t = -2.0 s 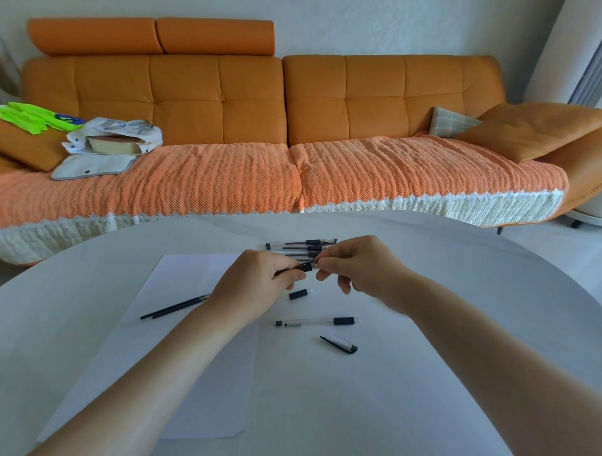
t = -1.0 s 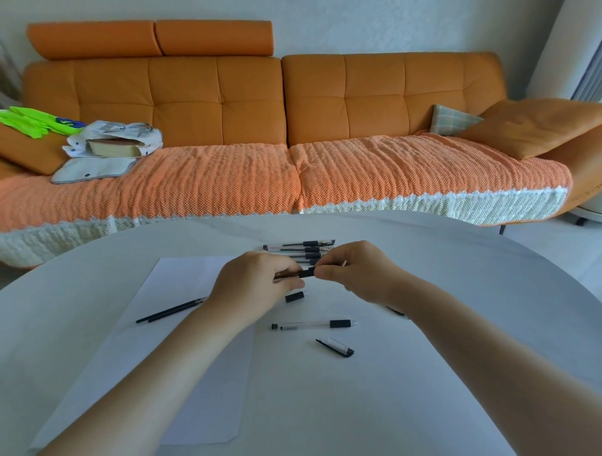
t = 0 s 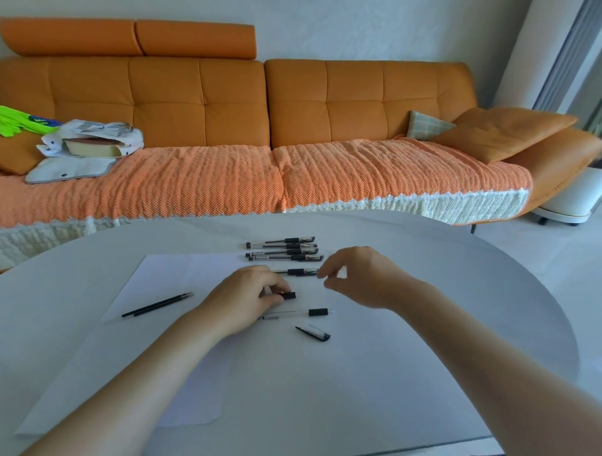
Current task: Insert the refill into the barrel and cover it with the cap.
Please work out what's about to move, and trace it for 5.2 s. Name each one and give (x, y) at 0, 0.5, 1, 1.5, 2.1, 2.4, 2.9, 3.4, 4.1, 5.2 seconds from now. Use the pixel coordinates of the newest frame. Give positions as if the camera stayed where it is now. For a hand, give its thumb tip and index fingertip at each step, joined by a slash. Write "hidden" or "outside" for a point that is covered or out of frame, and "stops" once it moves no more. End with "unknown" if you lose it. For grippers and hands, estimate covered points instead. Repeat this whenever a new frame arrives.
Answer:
clear pen barrel with black grip: (281, 296) (221, 272) (162, 299) (156, 298) (142, 283) (193, 278) (251, 277) (286, 260) (293, 266) (334, 264)
black ink refill: (162, 305) (162, 305) (172, 304) (182, 304) (198, 275) (245, 265) (322, 251) (334, 244) (315, 256) hidden
small silver pen tip cone: hidden hidden (380, 305) (380, 305) (380, 305) (380, 305) hidden hidden hidden (393, 290)
left hand: (281, 294)/(290, 288) (226, 276)/(231, 267) (179, 297)/(178, 299) (176, 303)/(176, 301) (180, 281)/(175, 293) (233, 271)/(232, 283) (265, 270)/(279, 273) (278, 258)/(295, 261) (298, 264)/(308, 263) (340, 257)/(338, 267)
right hand: (325, 278)/(317, 275) (288, 279)/(279, 275) (187, 296)/(183, 292) (194, 299)/(193, 302) (194, 268)/(204, 263) (236, 265)/(233, 274) (327, 245)/(319, 253) (343, 238)/(336, 245) (329, 251)/(320, 250) (385, 279)/(384, 280)

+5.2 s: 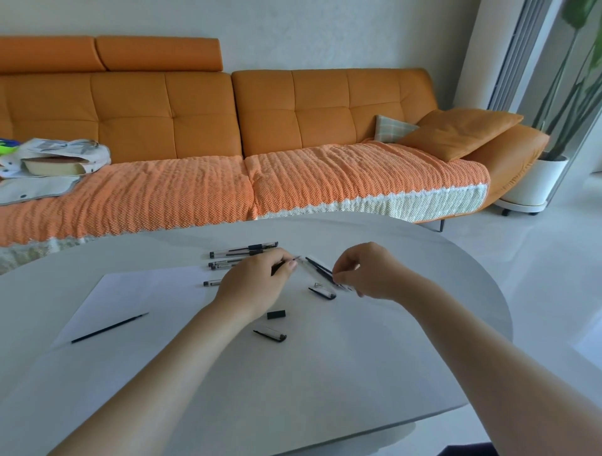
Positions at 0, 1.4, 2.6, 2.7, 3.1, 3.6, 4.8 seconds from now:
clear pen barrel with black grip: (278, 266) (145, 281) (148, 285) (147, 284) (142, 288) (149, 297) (135, 294)
clear pen cap with black clip: (271, 335) (271, 335) (271, 335) (271, 335) (271, 335) (271, 335) (241, 287)
small silver pen tip cone: (342, 287) (231, 278) (236, 283) (236, 284) (236, 286) (240, 288) hidden
left hand: (292, 259)/(292, 269) (229, 283)/(234, 286) (231, 287)/(236, 294) (234, 289)/(240, 284) (235, 288)/(244, 280) (225, 290)/(232, 293) (230, 293)/(219, 306)
right hand: (338, 277)/(337, 278) (246, 276)/(246, 273) (246, 278)/(252, 303) (248, 278)/(258, 303) (244, 283)/(253, 302) (261, 332)/(270, 325) (251, 283)/(258, 302)

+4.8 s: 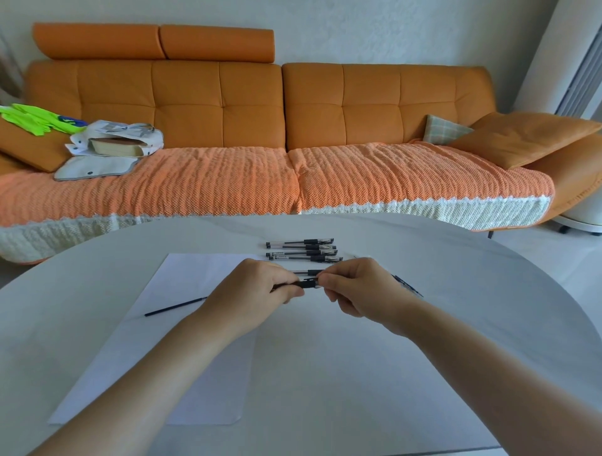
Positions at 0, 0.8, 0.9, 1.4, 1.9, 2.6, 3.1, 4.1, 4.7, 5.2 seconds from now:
clear pen barrel with black grip: (295, 284) (303, 271) (303, 271) (333, 280) stops
clear pen barrel with black grip: hidden (301, 284) (301, 288) (235, 283) (167, 283) (171, 284) (263, 271) (316, 267) (324, 273) (306, 280)
black ink refill: (176, 307) (176, 307) (176, 307) (176, 307) (176, 307) (204, 277) (312, 246) (359, 225) (353, 235) hidden
clear pen cap with black clip: (317, 282) (327, 271) (327, 270) (330, 277) (332, 284) stops
left hand: (300, 286)/(288, 298) (286, 283)/(289, 281) (286, 288)/(289, 286) (241, 282)/(249, 278) (179, 278)/(182, 291) (191, 282)/(192, 287) (274, 261)/(285, 260) (321, 269)/(333, 261) (329, 261)/(341, 269) (317, 246)/(324, 267)
right hand: (322, 278)/(328, 299) (321, 266)/(317, 266) (318, 269)/(314, 267) (282, 277)/(279, 281) (221, 282)/(211, 272) (230, 267)/(232, 259) (306, 251)/(299, 256) (352, 234)/(347, 232) (343, 252)/(337, 246) (381, 278)/(369, 281)

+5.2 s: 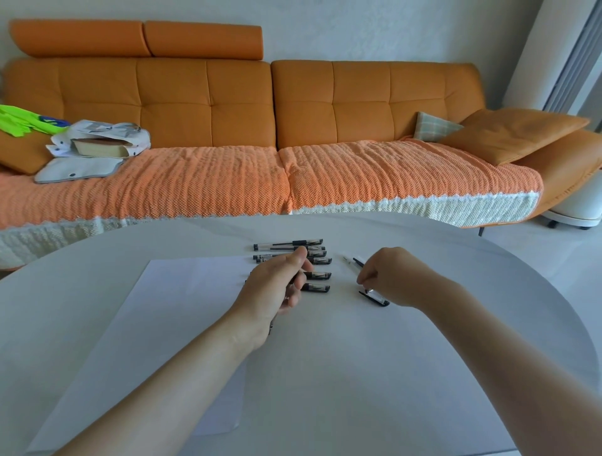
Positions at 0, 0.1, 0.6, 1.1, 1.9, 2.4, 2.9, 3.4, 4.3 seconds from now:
clear pen barrel with black grip: (291, 285) (291, 287) (294, 283) (292, 286) (286, 289) (285, 289) (288, 285) (303, 261) (279, 288)
clear pen cap with black clip: (374, 297) (374, 297) (374, 297) (374, 297) (374, 297) (374, 297) (374, 297) (374, 297) (376, 314)
small silver pen tip cone: (368, 292) (368, 292) (367, 293) (334, 274) (306, 285) (307, 287) (311, 285) (328, 259) hidden
left hand: (302, 250)/(309, 271) (302, 250)/(311, 271) (314, 277)/(312, 292) (308, 284)/(314, 284) (297, 290)/(303, 300) (298, 289)/(303, 300) (300, 291)/(309, 283) (310, 267)/(323, 256) (285, 287)/(292, 289)
right hand: (371, 279)/(358, 282) (371, 282)/(362, 287) (383, 292)/(359, 294) (335, 275)/(332, 272) (306, 280)/(314, 292) (305, 281)/(314, 296) (310, 274)/(316, 310) (329, 254)/(341, 278) (366, 304)/(369, 307)

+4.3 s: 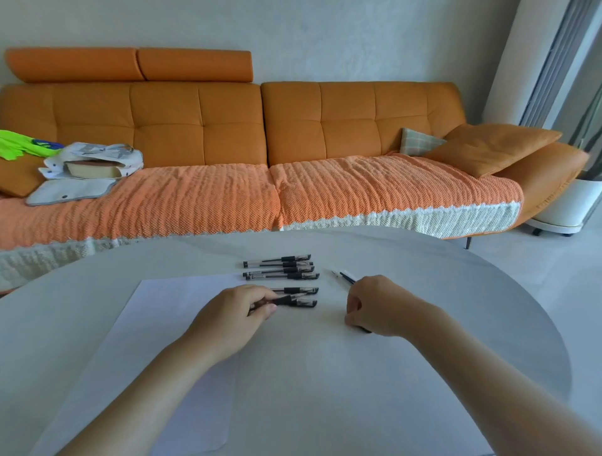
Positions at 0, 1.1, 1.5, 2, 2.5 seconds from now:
clear pen barrel with black grip: (266, 304) (261, 299) (270, 304) (281, 314) (275, 300)
clear pen cap with black clip: (360, 326) (300, 292) (294, 303) (307, 307) (301, 295)
left hand: (272, 303)/(279, 305) (269, 297)/(275, 292) (274, 304)/(282, 301) (288, 317)/(289, 311) (262, 298)/(262, 275)
right hand: (351, 317)/(354, 320) (308, 285)/(299, 279) (299, 295)/(292, 289) (294, 314)/(290, 310) (288, 297)/(286, 288)

